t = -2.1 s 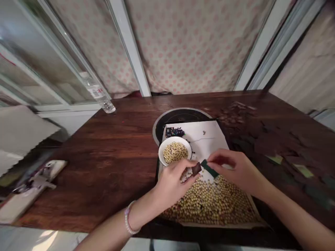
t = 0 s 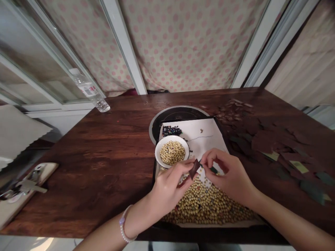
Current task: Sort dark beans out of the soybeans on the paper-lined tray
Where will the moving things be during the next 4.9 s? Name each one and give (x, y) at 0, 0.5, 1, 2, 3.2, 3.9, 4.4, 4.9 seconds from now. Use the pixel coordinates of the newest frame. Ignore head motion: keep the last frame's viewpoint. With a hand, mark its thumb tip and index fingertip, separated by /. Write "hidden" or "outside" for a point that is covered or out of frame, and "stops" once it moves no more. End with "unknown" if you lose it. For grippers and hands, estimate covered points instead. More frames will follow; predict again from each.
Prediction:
folded brown paper packet: (194, 169) (195, 173) (195, 173) (178, 158) (189, 166) (191, 170) (191, 169) (186, 162)
left hand: (191, 177)/(196, 170) (194, 180)/(198, 175) (192, 180)/(199, 175) (180, 166)/(174, 159) (189, 171)/(189, 167) (191, 178)/(191, 173) (192, 177)/(192, 171) (188, 170)/(186, 163)
right hand: (209, 168)/(215, 171) (205, 171)/(213, 174) (206, 173)/(219, 183) (190, 151)/(196, 151) (202, 168)/(211, 174) (202, 169)/(214, 181) (202, 170)/(216, 182) (201, 165)/(217, 177)

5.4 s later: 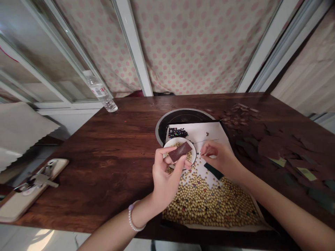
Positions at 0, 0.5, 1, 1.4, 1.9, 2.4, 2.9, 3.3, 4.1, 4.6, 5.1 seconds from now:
folded brown paper packet: (180, 151) (186, 153) (194, 164) (196, 167) stops
left hand: (183, 158)/(176, 152) (190, 159)/(183, 154) (195, 171)/(194, 167) (195, 174)/(195, 168) (198, 175)/(197, 169) stops
right hand: (203, 155)/(203, 154) (206, 158)/(205, 157) (207, 168)/(215, 179) (205, 168)/(217, 178) (206, 167)/(216, 174) (209, 167)/(212, 174) (209, 166)/(213, 174) (208, 166)/(213, 174) (209, 167)/(215, 172) (207, 168)/(213, 170) (206, 171)/(216, 179)

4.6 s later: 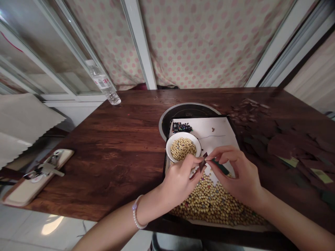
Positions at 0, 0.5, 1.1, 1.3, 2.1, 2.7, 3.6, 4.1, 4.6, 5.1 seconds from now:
folded brown paper packet: (202, 163) (203, 164) (202, 163) (202, 164) (204, 164) (203, 162) (217, 187) (198, 154) (175, 138) (177, 137)
left hand: (202, 171)/(203, 165) (202, 171)/(203, 165) (202, 171)/(203, 165) (203, 172)/(204, 166) (204, 172)/(204, 165) (205, 171)/(204, 164) (215, 194)/(215, 188) (202, 163)/(196, 153) (180, 141)/(176, 138) (182, 141)/(178, 138)
right hand: (213, 164)/(220, 167) (212, 167)/(223, 176) (214, 166)/(224, 178) (213, 166)/(225, 179) (213, 170)/(224, 181) (219, 157)/(238, 157) (210, 152)/(223, 154) (212, 148)/(213, 145) (217, 162)/(204, 156) (215, 161)/(203, 151)

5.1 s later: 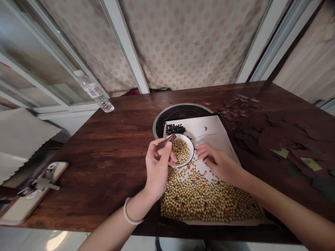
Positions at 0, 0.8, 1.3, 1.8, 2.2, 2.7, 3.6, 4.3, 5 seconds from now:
folded brown paper packet: (166, 142) (169, 142) (169, 142) (171, 142) (171, 142) stops
green and brown scraper card: (209, 161) (213, 165) (211, 166) (198, 156) (201, 160) (196, 159) (195, 161) (194, 163) (197, 161)
left hand: (171, 145)/(168, 142) (174, 145)/(170, 142) (175, 145)/(170, 142) (175, 146)/(171, 142) (176, 146)/(171, 142) (177, 146)/(172, 142) stops
right hand: (209, 161)/(196, 152) (218, 165)/(217, 158) (215, 167)/(214, 166) (204, 156)/(198, 161) (207, 159)/(202, 164) (204, 159)/(198, 164) (202, 160)/(198, 164) (201, 163)/(196, 167) (204, 162)/(200, 167)

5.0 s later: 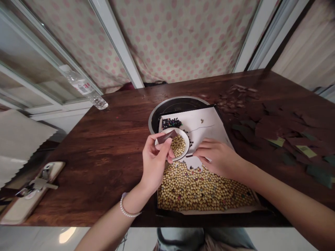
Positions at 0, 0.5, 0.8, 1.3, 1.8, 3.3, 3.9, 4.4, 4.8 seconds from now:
green and brown scraper card: (191, 155) (193, 165) (198, 147) (195, 145) (192, 149) (190, 153) (193, 150) (188, 159) (202, 152)
right hand: (199, 155)/(196, 160) (201, 162)/(196, 168) (204, 147)/(199, 150) (199, 147)/(195, 150) (197, 153)/(195, 156) (196, 153)/(192, 156) (201, 151)/(197, 156) (196, 160)/(194, 165) (208, 150)/(205, 151)

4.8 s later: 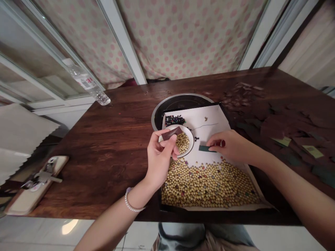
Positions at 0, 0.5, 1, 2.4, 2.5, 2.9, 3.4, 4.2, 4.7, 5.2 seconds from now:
green and brown scraper card: (207, 149) (210, 156) (206, 165) (208, 156) (208, 156) (208, 156) (208, 156) (207, 151) (210, 152) (206, 154)
right hand: (211, 147)/(208, 148) (212, 155)/(211, 156) (211, 170)/(209, 169) (213, 190)/(210, 195) (214, 189)/(210, 191) (212, 186)/(211, 191) (204, 157)/(202, 157) (209, 157)/(207, 152) (211, 155)/(211, 153) (204, 156)/(204, 153)

